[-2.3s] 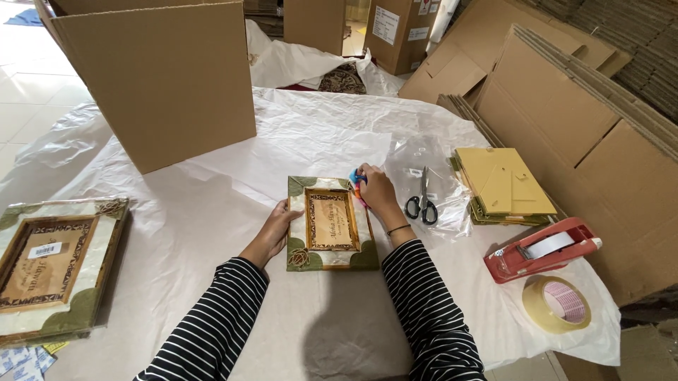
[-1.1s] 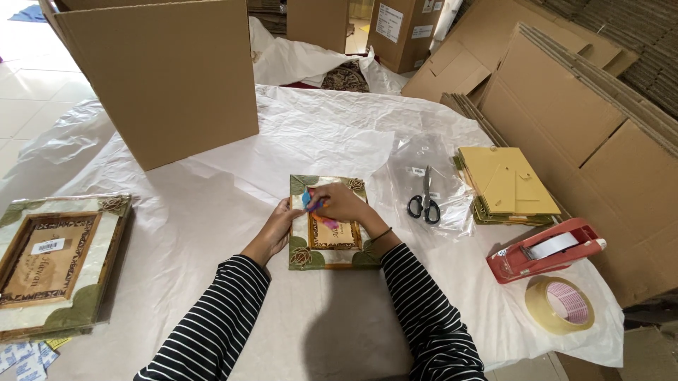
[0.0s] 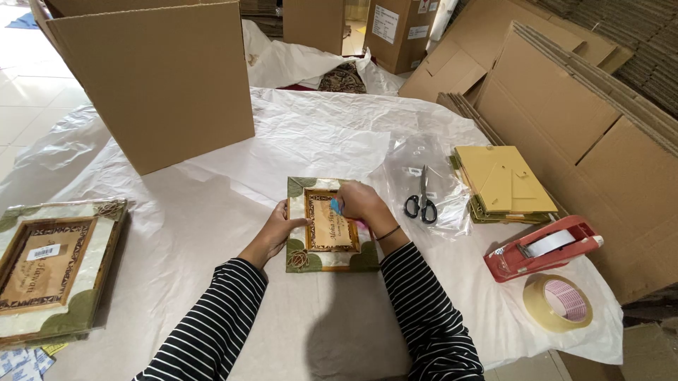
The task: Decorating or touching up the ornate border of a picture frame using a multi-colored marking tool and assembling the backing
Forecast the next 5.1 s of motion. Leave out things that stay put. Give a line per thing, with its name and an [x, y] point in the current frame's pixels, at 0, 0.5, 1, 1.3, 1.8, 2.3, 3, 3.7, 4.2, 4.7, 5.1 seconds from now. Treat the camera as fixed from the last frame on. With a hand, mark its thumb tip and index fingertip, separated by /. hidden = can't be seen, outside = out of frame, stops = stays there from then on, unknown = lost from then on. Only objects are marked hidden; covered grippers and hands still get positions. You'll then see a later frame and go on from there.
multi-colored cloth: [341, 211] [312, 190] [316, 231] [318, 246] [350, 232] [314, 201] [323, 250] [325, 232] [325, 232] [325, 232] [323, 227]
left hand: [315, 224]/[302, 201] [315, 223]/[302, 200] [302, 212]/[301, 199] [306, 215]/[301, 201] [314, 222]/[304, 202] [311, 221]/[303, 201] [306, 212]/[301, 201] [313, 220]/[302, 201] [318, 223]/[304, 203] [318, 221]/[304, 201] [313, 214]/[302, 200]
right hand: [344, 209]/[341, 209] [318, 196]/[313, 196] [315, 234]/[311, 232] [318, 250]/[313, 246] [352, 221]/[346, 220] [314, 208]/[309, 203] [313, 246]/[310, 238] [337, 363]/[364, 369] unknown

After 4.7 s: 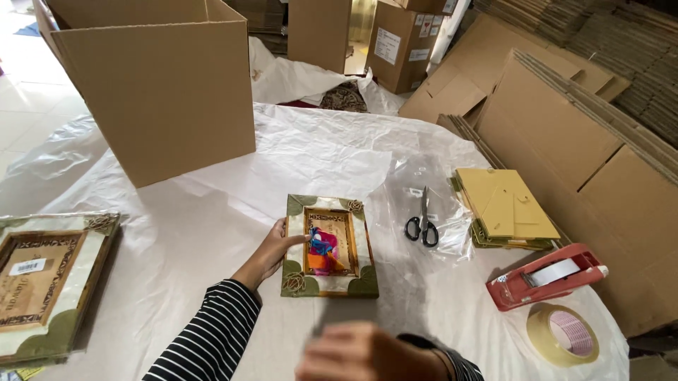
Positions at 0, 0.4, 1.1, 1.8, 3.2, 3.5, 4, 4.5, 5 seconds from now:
multi-colored cloth: [323, 251] [320, 246] [311, 215] [341, 264] [316, 266] [342, 263] [337, 222] [334, 211] [306, 216]
left hand: [316, 239]/[302, 218] [311, 233]/[300, 217] [303, 228]/[300, 216] [299, 226]/[299, 219] [300, 221]/[300, 216] stops
right hand: outside/[295, 377] [323, 257]/[318, 236] [317, 219]/[312, 206] [342, 259]/[335, 255] [315, 265]/[313, 262] [342, 255]/[332, 245] [348, 228]/[345, 223] [340, 215]/[340, 209] [309, 215]/[306, 207]

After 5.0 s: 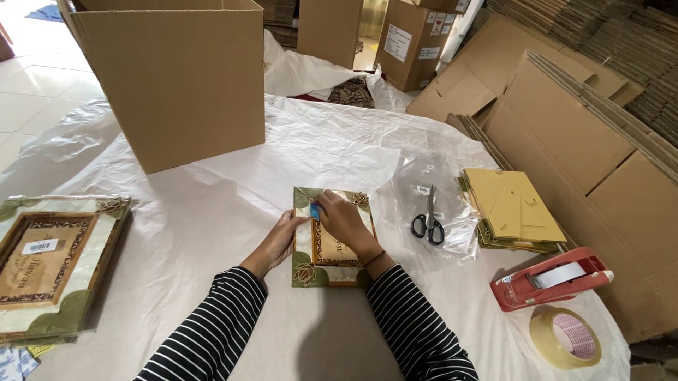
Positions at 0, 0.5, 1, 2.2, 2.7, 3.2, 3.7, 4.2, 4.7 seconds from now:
multi-colored cloth: [315, 210] [291, 204] [290, 209] [304, 208] [318, 198] [307, 202] [310, 201] [313, 199] [331, 198]
left hand: [311, 214]/[309, 210] [305, 210]/[303, 202] [297, 203]/[306, 201] [299, 200]/[310, 205] [309, 198]/[311, 202] [301, 203]/[316, 206] stops
right hand: [317, 209]/[314, 201] [297, 218]/[286, 203] [293, 221]/[295, 219] [301, 211]/[299, 201] [323, 205]/[321, 191] [316, 207]/[306, 192] [321, 199]/[311, 194] [306, 208]/[307, 192] [318, 204]/[333, 190]

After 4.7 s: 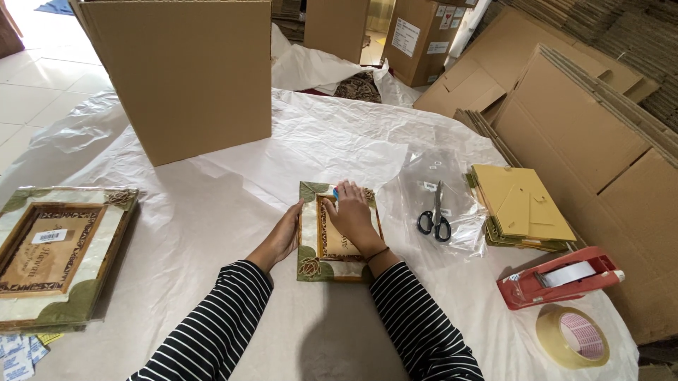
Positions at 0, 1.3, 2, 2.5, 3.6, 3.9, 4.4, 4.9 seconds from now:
multi-colored cloth: [336, 193] [341, 192] [319, 202] [343, 193] [333, 192] [328, 189] [320, 189] [347, 188]
right hand: [323, 199]/[338, 185] [321, 194]/[347, 183] [308, 209]/[315, 187] [320, 197]/[349, 185] [330, 199]/[337, 191] [326, 197]/[327, 193] [327, 201]/[320, 192] [329, 203]/[342, 190]

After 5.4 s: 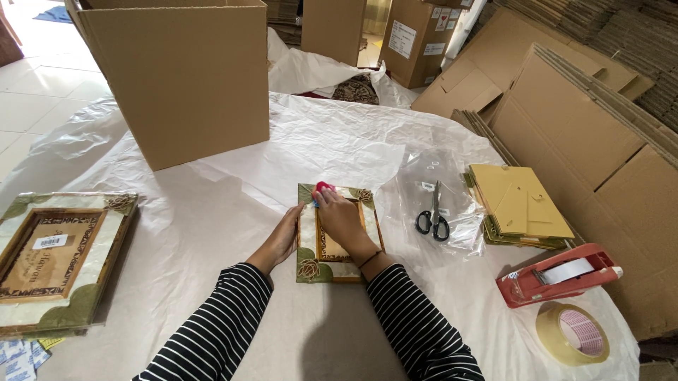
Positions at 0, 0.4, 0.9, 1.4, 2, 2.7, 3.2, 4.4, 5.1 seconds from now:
multi-colored cloth: [322, 190] [345, 190] [327, 190] [342, 188] [345, 190] [342, 189] [328, 190] [342, 188] [333, 191]
right hand: [323, 206]/[315, 193] [326, 208]/[341, 191] [322, 208]/[324, 192] [323, 206]/[339, 189] [320, 206]/[341, 192] [319, 205]/[339, 193] [319, 206]/[324, 190] [320, 205]/[339, 190] [318, 205]/[329, 193]

